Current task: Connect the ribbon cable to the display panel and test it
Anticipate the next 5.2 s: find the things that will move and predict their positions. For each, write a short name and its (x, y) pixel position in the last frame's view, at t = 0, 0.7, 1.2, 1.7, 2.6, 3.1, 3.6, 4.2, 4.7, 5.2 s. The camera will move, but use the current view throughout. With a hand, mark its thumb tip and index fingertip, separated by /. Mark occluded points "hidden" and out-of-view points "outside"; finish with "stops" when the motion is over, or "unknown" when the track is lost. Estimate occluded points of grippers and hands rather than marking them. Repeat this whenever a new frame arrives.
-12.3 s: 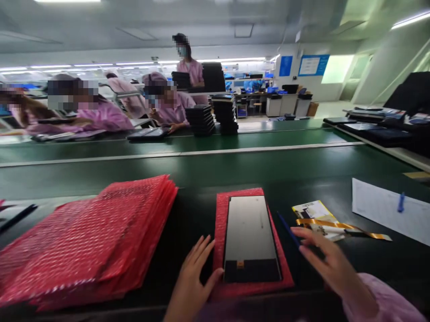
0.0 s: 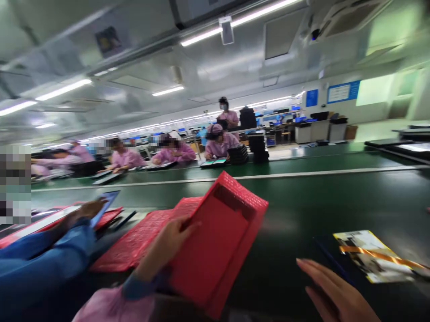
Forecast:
red bubble-wrap sleeve: hidden (268, 291) (275, 284) (290, 291) (284, 259) (289, 259) (286, 256) stops
orange ribbon cable: (390, 259) (390, 259) (390, 259) (390, 259) (390, 259) (399, 256) (323, 256) (303, 256) (302, 245) (307, 251)

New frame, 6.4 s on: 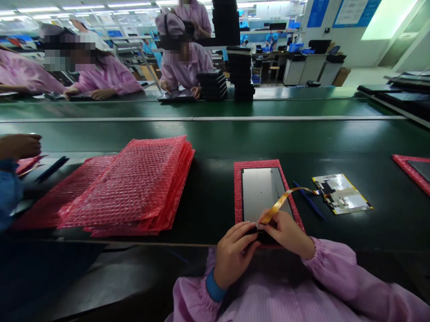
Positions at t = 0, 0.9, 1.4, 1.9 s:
orange ribbon cable: (282, 199) (273, 196) (269, 197) (269, 197)
left hand: (257, 242)/(259, 237) (256, 245)/(248, 217) (246, 221)/(236, 201) (230, 214)/(231, 207)
right hand: (260, 224)/(257, 226) (271, 224)/(264, 216) (262, 237)/(266, 211) (260, 244)/(264, 210)

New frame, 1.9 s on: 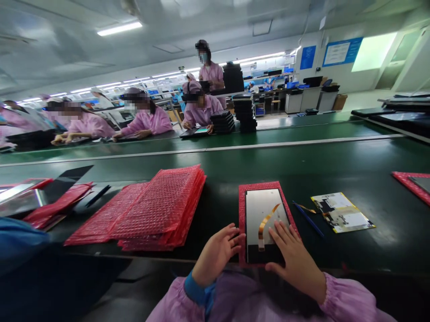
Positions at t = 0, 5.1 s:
orange ribbon cable: (270, 215) (309, 210)
left hand: (234, 231)/(235, 225) (257, 250)/(259, 253)
right hand: (265, 265)/(268, 230) (304, 245)/(285, 229)

